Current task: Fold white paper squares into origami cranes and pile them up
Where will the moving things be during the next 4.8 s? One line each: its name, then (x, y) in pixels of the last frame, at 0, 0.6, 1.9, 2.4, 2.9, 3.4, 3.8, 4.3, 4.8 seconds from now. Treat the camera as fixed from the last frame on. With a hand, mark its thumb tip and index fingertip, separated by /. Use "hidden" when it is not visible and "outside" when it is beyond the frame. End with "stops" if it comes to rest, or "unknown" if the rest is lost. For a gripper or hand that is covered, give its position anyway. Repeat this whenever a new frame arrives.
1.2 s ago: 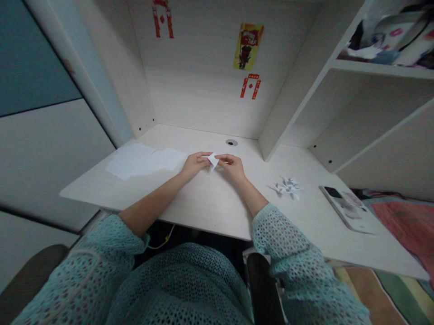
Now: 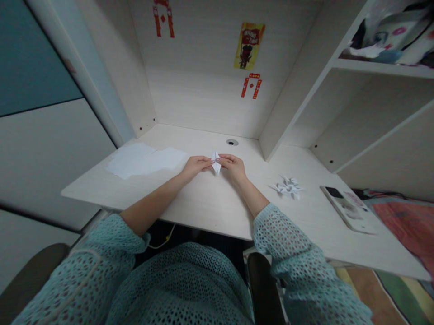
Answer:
partly folded white origami paper: (216, 164) (215, 166) (212, 168) (211, 167) (211, 167) (212, 168) (209, 162) (206, 158) (213, 156)
left hand: (215, 162)/(213, 163) (214, 161)/(213, 164) (212, 157)/(213, 158) (209, 154)/(209, 159) (210, 154)/(211, 159) (213, 157)/(214, 162) (210, 153)/(212, 158) (203, 148)/(208, 155) (211, 154)/(215, 161)
right hand: (217, 160)/(218, 157) (215, 161)/(215, 159) (211, 166)/(213, 169) (210, 166)/(212, 169) (210, 165)/(212, 170) (210, 164)/(214, 170) (209, 164)/(211, 171) (209, 165)/(207, 165) (219, 160)/(215, 154)

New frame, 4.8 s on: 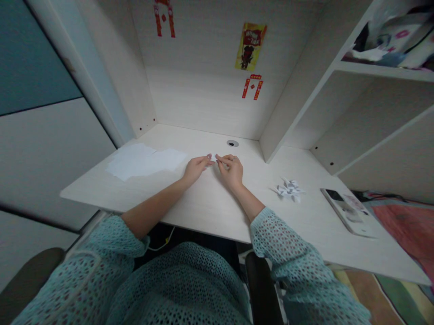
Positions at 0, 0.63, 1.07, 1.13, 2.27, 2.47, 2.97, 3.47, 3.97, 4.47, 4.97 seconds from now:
left hand: (211, 155)/(215, 162) (214, 160)/(214, 163) (210, 157)/(212, 161) (211, 157)/(212, 161) (209, 155)/(211, 161) (209, 155)/(210, 162) (211, 156)/(214, 151) (212, 158)/(213, 154) (206, 152)/(209, 153) (210, 155)/(213, 158) (210, 155)/(212, 160)
right hand: (219, 161)/(216, 156) (214, 164)/(215, 157) (219, 160)/(217, 154) (220, 160)/(218, 154) (211, 165)/(216, 155) (216, 161)/(218, 163) (217, 162)/(216, 165) (217, 161)/(217, 165) (219, 159)/(216, 162) (216, 164)/(215, 157) (214, 166)/(212, 162)

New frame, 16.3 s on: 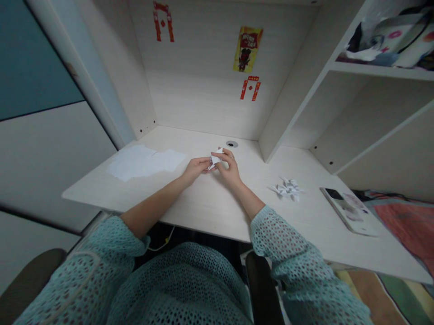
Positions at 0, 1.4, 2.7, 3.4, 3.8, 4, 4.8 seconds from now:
partly folded white origami paper: (216, 160) (212, 162) (214, 161) (214, 165) (213, 165) (211, 165) (210, 167)
left hand: (214, 162)/(216, 161) (212, 160)/(212, 157) (213, 162)/(208, 155) (214, 161)/(212, 165) (213, 160)/(212, 162) stops
right hand: (216, 162)/(213, 154) (214, 163)/(215, 161) (219, 159)/(218, 157) (216, 161)/(216, 157) (214, 161)/(214, 156) (212, 162)/(214, 168) (208, 166)/(217, 174)

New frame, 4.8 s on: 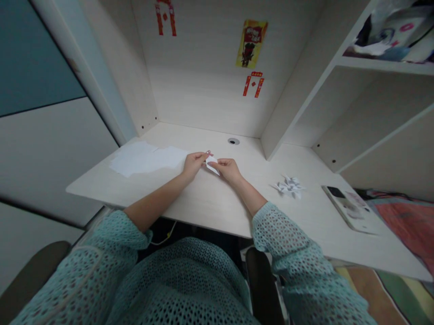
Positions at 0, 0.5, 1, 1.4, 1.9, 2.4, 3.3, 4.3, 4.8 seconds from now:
partly folded white origami paper: (212, 164) (210, 163) (213, 165) (211, 164) (211, 165) (211, 167) (218, 159) (216, 156) (214, 156)
left hand: (211, 153)/(213, 157) (207, 148)/(209, 156) (215, 156)/(211, 163) (212, 153)/(210, 160) (210, 151)/(207, 160) (211, 153)/(208, 161) (218, 160)/(217, 161) (213, 156)/(212, 160) (210, 154)/(210, 154)
right hand: (210, 163)/(218, 171) (209, 164)/(216, 172) (211, 162)/(216, 171) (210, 163)/(210, 170) (210, 161)/(210, 169) (210, 161)/(209, 167) (217, 156)/(216, 158) (223, 152)/(222, 161) (218, 156)/(225, 142)

